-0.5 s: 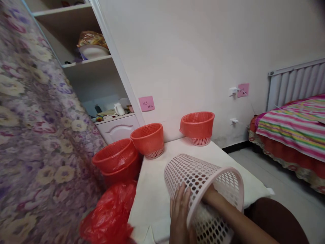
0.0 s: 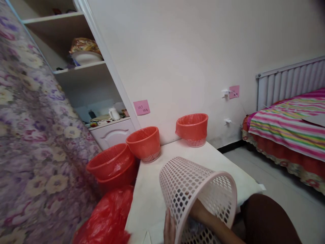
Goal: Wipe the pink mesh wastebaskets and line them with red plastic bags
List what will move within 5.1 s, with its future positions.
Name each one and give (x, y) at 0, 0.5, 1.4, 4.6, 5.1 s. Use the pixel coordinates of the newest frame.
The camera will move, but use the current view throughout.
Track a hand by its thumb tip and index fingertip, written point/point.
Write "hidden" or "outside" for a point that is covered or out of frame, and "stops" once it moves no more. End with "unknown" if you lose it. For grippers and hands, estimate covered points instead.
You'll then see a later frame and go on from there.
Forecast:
pink mesh wastebasket: (191, 193) (187, 192) (189, 191) (206, 189) (204, 186)

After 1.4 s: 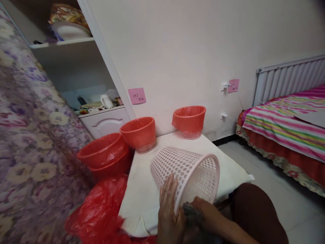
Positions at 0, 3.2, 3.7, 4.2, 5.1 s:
pink mesh wastebasket: (184, 179) (199, 178) (197, 175) (181, 177) (187, 177)
left hand: (173, 204)/(177, 180) (188, 204)/(189, 191) (185, 202)/(189, 190) (169, 200)/(176, 172) (176, 210)/(182, 181)

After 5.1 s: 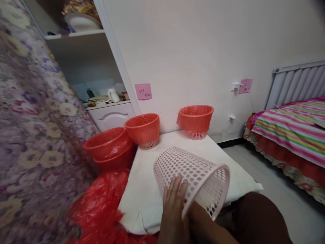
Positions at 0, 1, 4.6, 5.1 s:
pink mesh wastebasket: (190, 180) (190, 178) (200, 184) (194, 184)
left hand: (176, 214)/(185, 184) (181, 206)/(186, 179) (198, 223)/(193, 197) (189, 218)/(187, 194)
right hand: (182, 219)/(172, 201) (204, 215)/(191, 205) unknown

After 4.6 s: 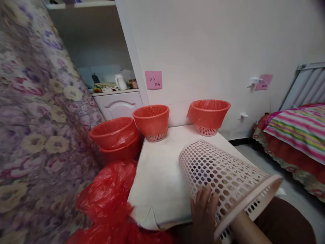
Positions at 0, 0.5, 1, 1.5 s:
pink mesh wastebasket: (223, 183) (218, 183) (221, 184) (211, 175)
left hand: (225, 226)/(216, 197) (215, 220)/(208, 192) (204, 211)/(215, 179) (193, 208)/(202, 188)

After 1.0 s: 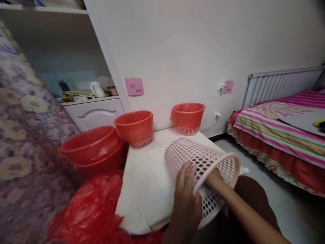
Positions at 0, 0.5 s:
pink mesh wastebasket: (201, 173) (193, 168)
left hand: (190, 200)/(196, 170) (180, 200)/(185, 179)
right hand: (199, 169)/(197, 161) (177, 198)/(171, 183)

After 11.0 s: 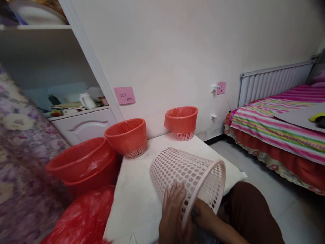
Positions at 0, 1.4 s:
pink mesh wastebasket: (186, 180) (178, 184)
left hand: (180, 213)/(184, 193) (171, 209)/(174, 185)
right hand: (192, 218)/(180, 206) (209, 208)/(194, 191)

